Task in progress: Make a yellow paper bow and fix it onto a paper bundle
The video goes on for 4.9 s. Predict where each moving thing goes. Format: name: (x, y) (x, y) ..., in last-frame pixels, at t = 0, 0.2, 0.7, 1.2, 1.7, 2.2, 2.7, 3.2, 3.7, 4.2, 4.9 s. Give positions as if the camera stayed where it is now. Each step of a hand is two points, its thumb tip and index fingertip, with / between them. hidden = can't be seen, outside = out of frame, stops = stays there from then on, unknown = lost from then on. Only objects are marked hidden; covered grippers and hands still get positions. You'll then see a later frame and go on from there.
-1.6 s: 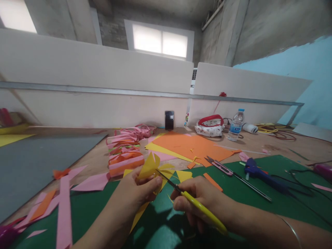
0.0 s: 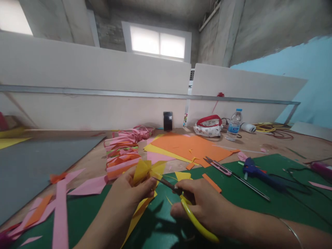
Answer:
yellow paper bow: (149, 172) (151, 173) (152, 175) (152, 175) (155, 176) (156, 176) (155, 177) (156, 177) (154, 172) (178, 217) (169, 191)
yellow-handled scissors: (183, 199) (183, 198) (183, 199) (185, 199) (183, 199) (183, 199) (182, 199) (183, 198) (199, 179) (190, 188) (193, 176)
left hand: (162, 176)/(157, 174) (163, 175)/(156, 171) (164, 177)/(155, 170) (159, 180)/(155, 172) (164, 178)/(160, 173) (165, 182)/(162, 175) (165, 183)/(162, 175) (165, 181)/(163, 174) (161, 175)/(157, 177) (182, 219)/(181, 220) (176, 192)/(169, 183)
right hand: (173, 214)/(177, 205) (173, 214)/(175, 205) (173, 215)/(175, 205) (171, 217)/(180, 208) (172, 213)/(179, 208) (172, 215)/(180, 210) (171, 218)/(180, 209) (170, 217)/(181, 209) (186, 190)/(185, 184) (181, 204)/(173, 187) (180, 187)/(179, 167)

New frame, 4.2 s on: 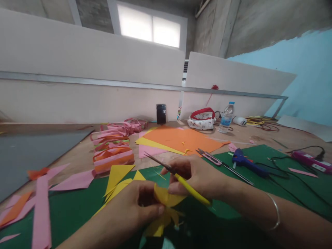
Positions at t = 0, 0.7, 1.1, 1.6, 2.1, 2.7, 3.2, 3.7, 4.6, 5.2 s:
yellow paper bow: (166, 206) (159, 182) (157, 183) (157, 184) (157, 182) (144, 167) (140, 164) (144, 165) (149, 172) (149, 172)
yellow-handled scissors: (179, 178) (182, 167) (180, 168) (180, 167) (179, 168) (181, 174) (178, 181) (176, 181) (175, 185) (175, 184)
left hand: (170, 208)/(169, 209) (165, 183)/(159, 175) (163, 181)/(160, 177) (163, 184)/(159, 179) (162, 185)/(155, 182) (149, 172)/(146, 163) (144, 167)/(144, 160) (151, 170)/(148, 162) (155, 175)/(148, 164) (157, 175)/(153, 162)
right hand: (169, 194)/(162, 178) (169, 178)/(169, 159) (169, 182)/(168, 163) (168, 180)/(166, 161) (167, 179)/(166, 161) (166, 187)/(173, 181) (168, 200)/(182, 190) (167, 199)/(174, 190) (165, 207)/(168, 190) (158, 210)/(165, 189)

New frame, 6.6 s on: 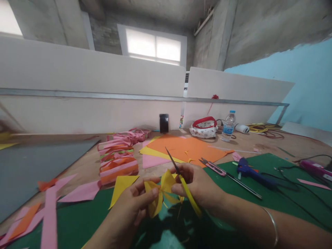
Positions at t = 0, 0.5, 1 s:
yellow paper bow: (161, 191) (160, 193) (151, 183)
yellow-handled scissors: (183, 181) (180, 183) (188, 166)
left hand: (164, 189)/(160, 178) (165, 189)/(157, 178) (158, 182)/(154, 176)
right hand: (170, 192)/(169, 174) (167, 198)/(167, 178) (179, 170)/(178, 161)

